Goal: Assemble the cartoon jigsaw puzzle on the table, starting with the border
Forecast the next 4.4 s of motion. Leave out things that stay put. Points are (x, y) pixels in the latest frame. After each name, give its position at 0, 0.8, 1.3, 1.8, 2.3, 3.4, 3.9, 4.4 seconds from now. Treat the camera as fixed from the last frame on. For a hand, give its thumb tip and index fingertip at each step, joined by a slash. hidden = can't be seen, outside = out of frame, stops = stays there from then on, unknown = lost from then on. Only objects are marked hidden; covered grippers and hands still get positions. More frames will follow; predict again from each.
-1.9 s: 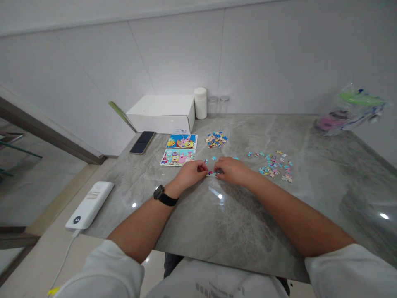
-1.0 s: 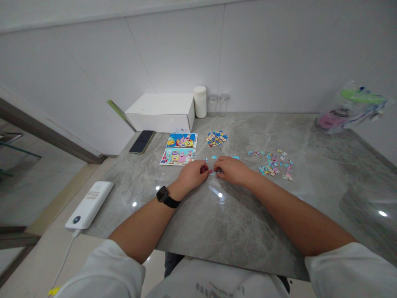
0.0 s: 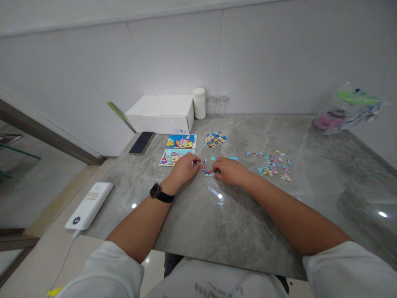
left hand: (199, 165)/(200, 163) (201, 166)/(199, 166) (205, 169)/(206, 168) (203, 167)/(204, 166) (206, 176)/(208, 174) (204, 160)/(199, 172) (202, 158)/(205, 161) (202, 159)/(205, 154)
right hand: (216, 176)/(215, 173) (215, 176)/(214, 173) (215, 177)/(214, 173) (215, 176)/(214, 173) (215, 177)/(214, 173) (255, 139)/(253, 139) (281, 135)/(280, 135) (286, 158)/(281, 157)

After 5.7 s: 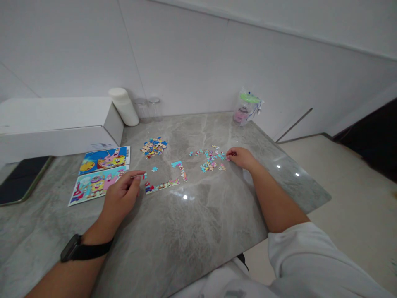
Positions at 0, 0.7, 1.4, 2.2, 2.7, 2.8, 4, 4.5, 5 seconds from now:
light blue puzzle piece: hidden hidden (219, 157) (217, 152) (183, 141) (171, 139) (162, 152) (166, 156) (165, 160)
left hand: (139, 178)/(144, 173) (140, 178)/(144, 174) (140, 178)/(145, 173) (141, 179)/(146, 173) (151, 170)/(154, 163) (153, 156)/(154, 150) (162, 155)/(160, 160) (156, 155)/(159, 160) (162, 164)/(163, 160)
right hand: (229, 157)/(226, 158) (220, 159)/(219, 157) (221, 160)/(220, 160) (217, 156)/(217, 154) (183, 144)/(187, 141) (170, 142)/(176, 139) (161, 153)/(166, 153) (165, 156)/(169, 157) (166, 156)/(169, 159)

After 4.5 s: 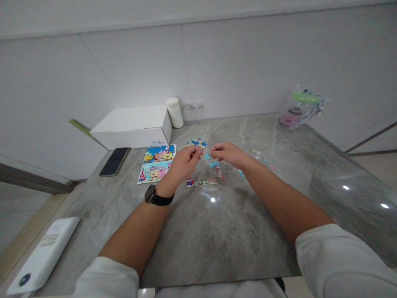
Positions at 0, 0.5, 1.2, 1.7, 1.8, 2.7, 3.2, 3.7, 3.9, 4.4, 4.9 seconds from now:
light blue puzzle piece: (208, 156) (207, 159) (207, 165) stops
left hand: (200, 153)/(202, 158) (204, 162)/(205, 159) (205, 167)/(205, 165) (207, 168)/(207, 166) (207, 168)/(207, 165) (207, 168)/(209, 168) (206, 168)/(208, 169) (207, 168)/(209, 169) (206, 166)/(209, 165) (206, 159)/(202, 170) (205, 159)/(205, 161)
right hand: (208, 155)/(210, 157) (208, 155)/(209, 159) (216, 163)/(214, 165) (214, 163)/(216, 167) (214, 163)/(216, 167) (214, 163)/(216, 167) (216, 165)/(215, 166) (218, 165)/(214, 166) (216, 162)/(212, 163) (249, 126)/(244, 126) (270, 123)/(266, 125)

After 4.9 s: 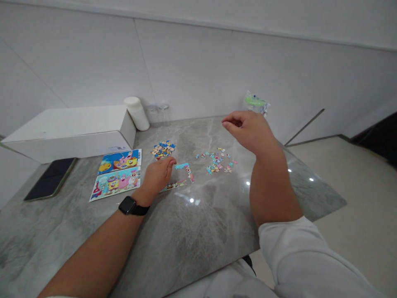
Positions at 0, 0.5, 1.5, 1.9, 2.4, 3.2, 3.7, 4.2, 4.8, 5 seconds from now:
left hand: (172, 162)/(174, 164) (170, 166)/(176, 150) (212, 199)/(216, 186) (216, 195)/(215, 180) (215, 198)/(216, 183) stops
right hand: (224, 124)/(222, 126) (235, 140)/(235, 140) (221, 163)/(222, 162) (222, 168)/(220, 165) (230, 162)/(224, 159) (228, 163)/(226, 162) (228, 159)/(225, 158) (219, 170)/(217, 166) (208, 160)/(207, 160) (209, 161)/(206, 162)

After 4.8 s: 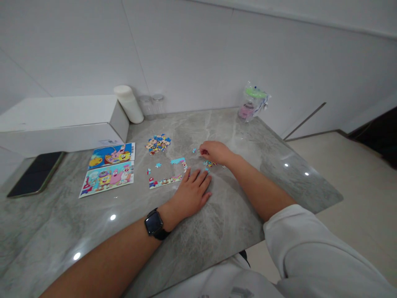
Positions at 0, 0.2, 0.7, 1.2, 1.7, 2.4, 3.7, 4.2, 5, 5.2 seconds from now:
turquoise puzzle piece: hidden hidden hidden hidden hidden hidden (208, 148) (202, 147) (183, 143) (176, 142)
left hand: (211, 194)/(212, 178) (211, 194)/(212, 179) (211, 193)/(212, 179) (211, 193)/(212, 178) (211, 194)/(212, 179) (211, 194)/(212, 178) (211, 194)/(211, 178) (211, 194)/(212, 178) (210, 196)/(214, 179) (204, 182)/(205, 175)
right hand: (205, 155)/(204, 155) (206, 156)/(203, 156) (213, 163)/(210, 162) (204, 159)/(200, 159) (214, 163)/(211, 164) (203, 151)/(200, 148) (212, 146)/(207, 147) (203, 148)/(201, 146) (204, 141)/(203, 140) (187, 130)/(188, 130)

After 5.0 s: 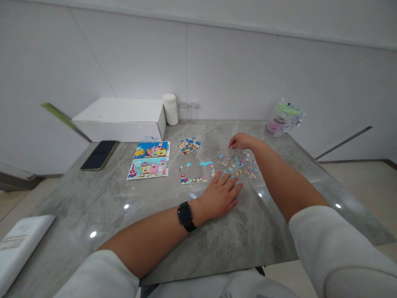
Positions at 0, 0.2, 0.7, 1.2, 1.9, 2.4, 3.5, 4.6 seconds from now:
turquoise puzzle piece: (214, 148) (210, 146) (195, 140) (191, 142) (192, 143) (193, 155) hidden (194, 164)
left hand: (238, 202)/(242, 187) (235, 187)/(235, 181) (186, 134)/(184, 144) (193, 146)/(189, 152) (192, 146)/(189, 151) (190, 156)/(189, 159) (185, 165)/(186, 165) (191, 143)/(185, 152)
right hand: (231, 149)/(230, 148) (219, 137)/(219, 137) (195, 143)/(195, 139) (193, 146)/(193, 141) (193, 147)/(193, 143) (197, 160)/(195, 159) (194, 165)/(194, 163) (235, 162)/(237, 157)

